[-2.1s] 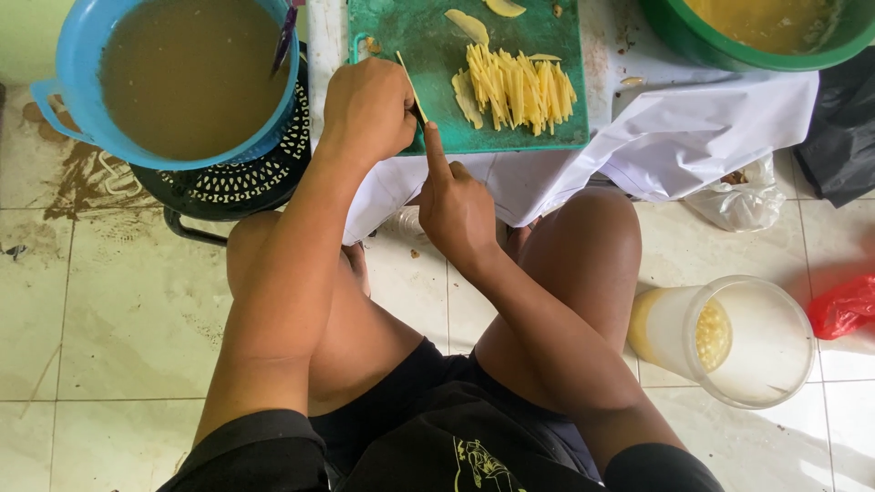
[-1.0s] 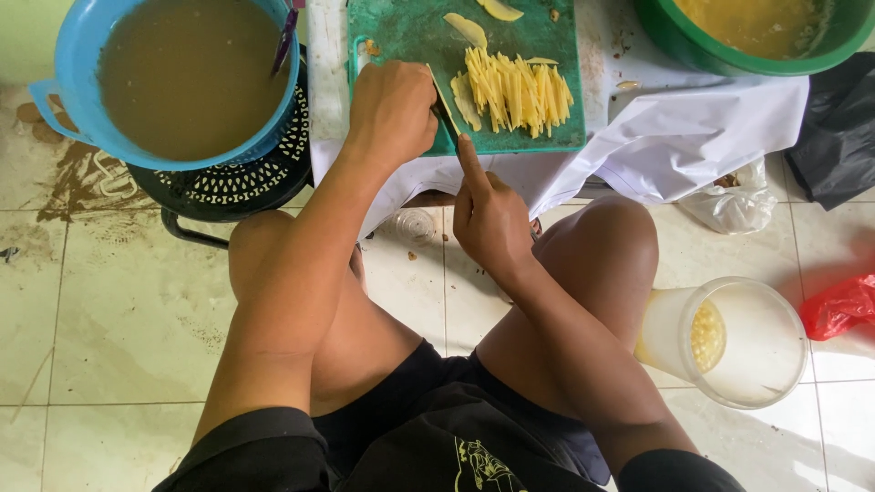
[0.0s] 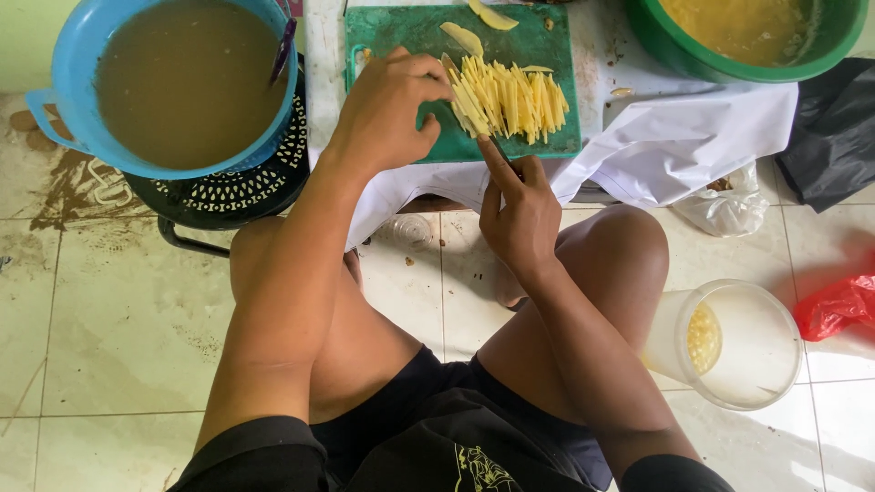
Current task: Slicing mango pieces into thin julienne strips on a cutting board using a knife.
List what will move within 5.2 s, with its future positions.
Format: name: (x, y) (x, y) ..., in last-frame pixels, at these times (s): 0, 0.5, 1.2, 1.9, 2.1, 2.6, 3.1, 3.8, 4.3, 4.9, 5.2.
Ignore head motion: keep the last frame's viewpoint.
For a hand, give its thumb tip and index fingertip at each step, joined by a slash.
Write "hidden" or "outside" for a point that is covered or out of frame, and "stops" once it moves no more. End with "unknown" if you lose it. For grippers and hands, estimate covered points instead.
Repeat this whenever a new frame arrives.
black-handled knife: (476, 126) (490, 135) (497, 129) (570, 81) (559, 66) (541, 50) (511, 59) (455, 127) (438, 112) (429, 109) (428, 109)
curved thin mango slice: (494, 16) (494, 16) (494, 16) (494, 16) (499, 7) outside outside (420, 110) (429, 114) stops
left hand: (429, 114)/(449, 104) (460, 132)/(475, 111) (452, 94)/(470, 67) (484, 28)/(491, 19) (490, 20)/(497, 1) (480, 22)/outside outside (405, 106)/(407, 100) (410, 107)/(410, 113) stops
right hand: (500, 180)/(482, 140) (506, 182)/(489, 142) (513, 178)/(517, 141) (619, 115)/(604, 99) (599, 93)/(585, 80) (583, 75)/(569, 60) (558, 101)/(547, 72) (476, 184)/(480, 142) (455, 187)/(457, 139) (442, 183)/(444, 132) (445, 184)/(443, 135)

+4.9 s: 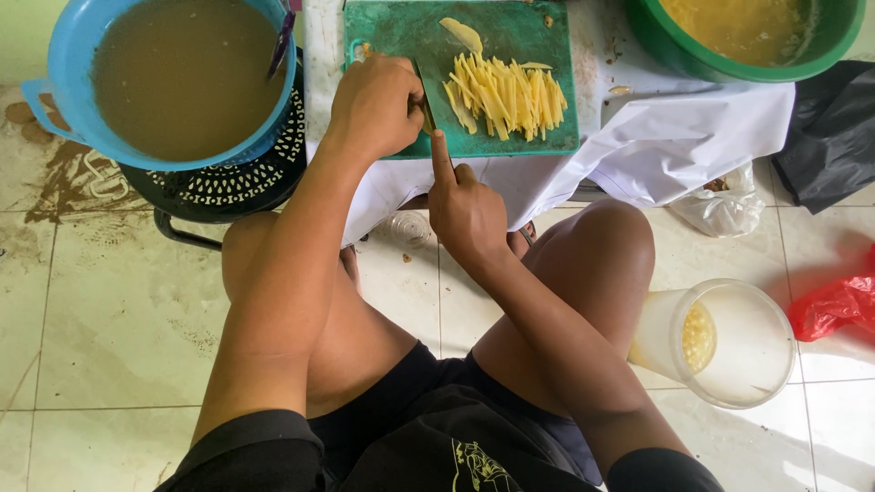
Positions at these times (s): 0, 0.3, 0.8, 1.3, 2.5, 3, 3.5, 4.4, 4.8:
black-handled knife: (428, 109) (427, 109) (425, 104) (440, 106) (435, 88) (425, 107) (428, 125) (447, 103) (423, 112)
right hand: (441, 184)/(443, 132) (443, 185)/(442, 135) (441, 177)/(439, 128) (453, 181)/(457, 132) (449, 163)/(447, 115) (438, 180)/(442, 132) (438, 189)/(438, 139) (459, 180)/(464, 129) (435, 185)/(438, 139)

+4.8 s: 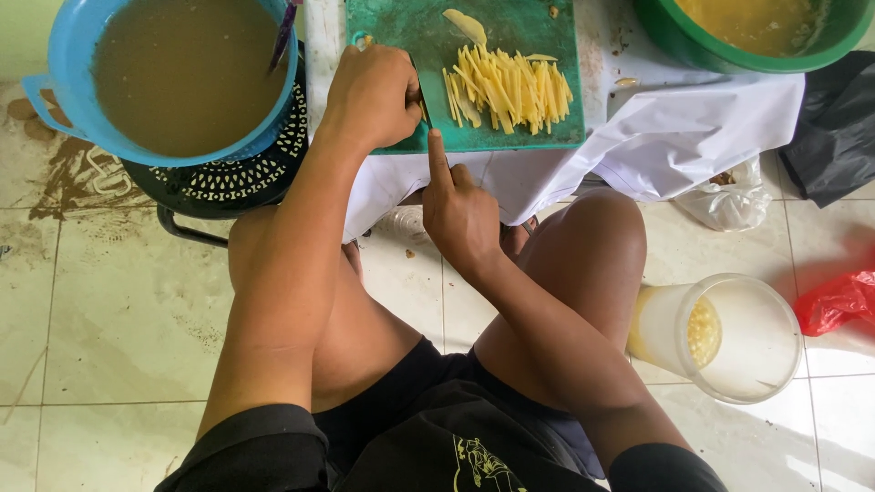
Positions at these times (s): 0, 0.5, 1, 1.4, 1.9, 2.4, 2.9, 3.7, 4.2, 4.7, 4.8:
black-handled knife: (425, 107) (422, 98) (422, 94) (429, 114) (425, 106) (419, 91) (443, 98) (424, 106) (426, 114) (431, 114) (428, 122)
left hand: (405, 102)/(401, 110) (402, 102)/(399, 112) (400, 99)/(398, 114) (402, 99)/(400, 111) (402, 100)/(397, 112) (397, 99)/(395, 110) (400, 99)/(396, 111) (401, 98)/(397, 106) (402, 96)/(401, 103) (383, 84)/(380, 90) (361, 77)/(371, 74)
right hand: (438, 180)/(440, 133) (437, 172)/(436, 122) (439, 163)/(436, 113) (444, 181)/(443, 134) (442, 180)/(439, 133) (437, 159)/(433, 110) (461, 172)/(461, 120) (436, 177)/(438, 129) (449, 189)/(444, 139) (465, 185)/(452, 136) (467, 190)/(455, 140)

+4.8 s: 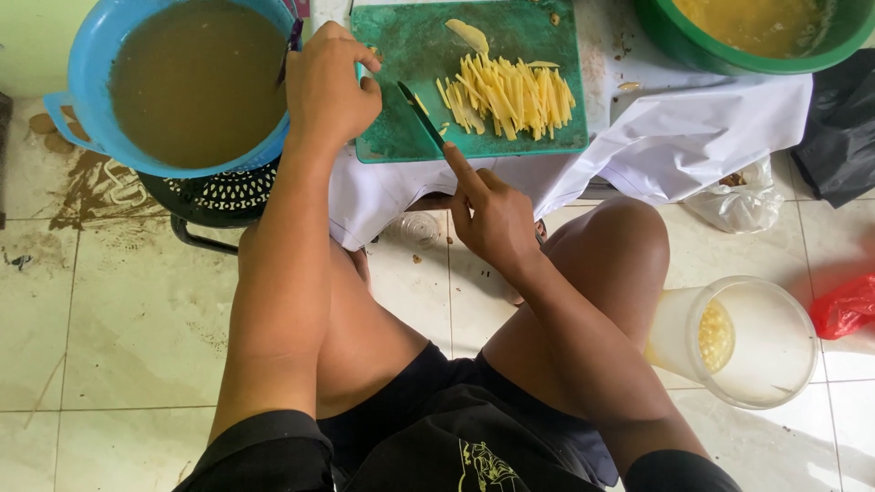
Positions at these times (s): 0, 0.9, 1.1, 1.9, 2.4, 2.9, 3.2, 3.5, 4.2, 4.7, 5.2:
black-handled knife: (429, 126) (518, 122) (518, 121) (544, 106) (569, 61) (525, 49) (494, 93) (496, 141) (468, 134) (435, 124) (430, 106)
oval thin mango slice: (468, 36) (468, 36) (468, 36) (468, 36) (464, 32) (447, 6) (414, 16) (410, 93) (426, 123) stops
left hand: (363, 84)/(373, 80) (530, 147)/(506, 105) (532, 147)/(512, 100) (462, 29)/(460, 15) (484, 41)/(482, 46) (468, 17)/outside (420, 27)/(411, 18) (398, 93)/(399, 94) (416, 116)/(416, 115) (411, 121)/(408, 124) (410, 118)/(408, 121)
right hand: (469, 192)/(455, 144) (541, 172)/(527, 131) (540, 170)/(526, 134) (565, 147)/(572, 122) (620, 63)/(604, 64) (564, 68)/(560, 53) (519, 132)/(518, 99) (518, 170)/(522, 146) (492, 187)/(490, 140) (466, 191)/(460, 145) (454, 168)/(446, 121)

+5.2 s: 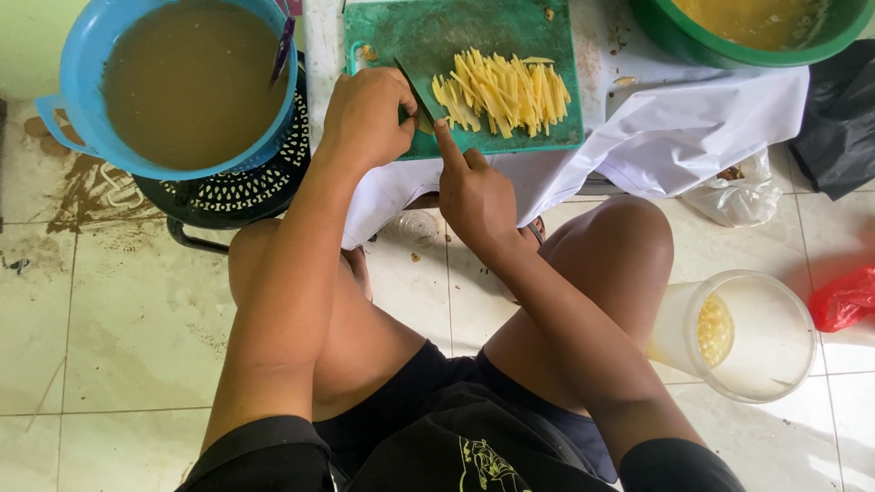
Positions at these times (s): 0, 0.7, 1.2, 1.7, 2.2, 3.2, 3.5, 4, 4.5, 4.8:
black-handled knife: (427, 107) (437, 130) (437, 102) (433, 124) (446, 114) (417, 111) (426, 121) (417, 104) (428, 113) (421, 120)
right hand: (452, 169)/(444, 122) (475, 190)/(460, 147) (468, 158)/(456, 111) (467, 184)/(455, 140) (478, 178)/(466, 134) (448, 169)/(437, 124) (458, 179)/(447, 137) (445, 162)/(435, 119) (460, 175)/(447, 133) (455, 179)/(441, 136)

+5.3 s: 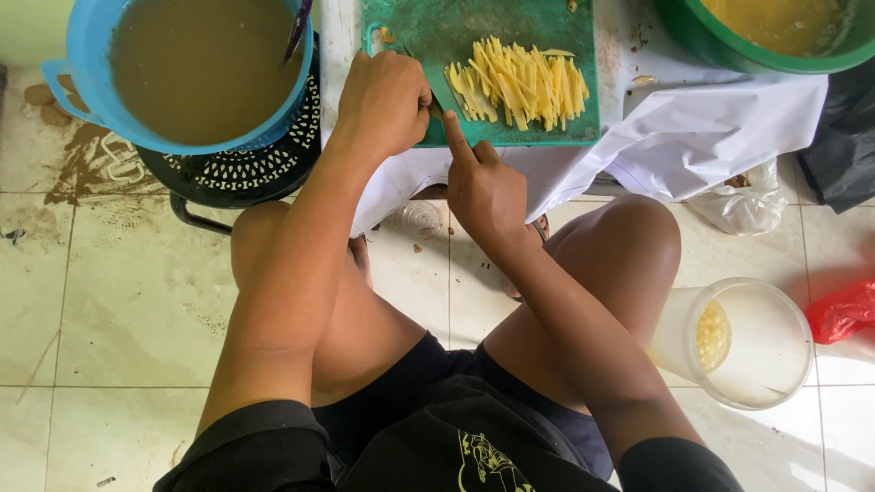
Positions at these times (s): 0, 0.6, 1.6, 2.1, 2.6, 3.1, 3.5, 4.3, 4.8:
black-handled knife: (436, 96) (448, 100) (442, 95) (448, 99) (448, 93) (446, 105) (445, 102) (451, 98) (469, 110)
left hand: (409, 103)/(412, 114) (408, 104)/(416, 113) (409, 106)/(409, 114) (416, 104)/(426, 110) (415, 108)/(422, 116) (388, 96)/(402, 101) (406, 105)/(417, 112) (405, 100)/(413, 103) (420, 99)/(438, 88)
right hand: (463, 158)/(454, 113) (480, 163)/(469, 118) (473, 160)/(462, 116) (476, 161)/(466, 117) (480, 154)/(469, 110) (482, 169)/(469, 127) (479, 168)/(466, 124) (486, 168)/(474, 124) (495, 162)/(488, 120)

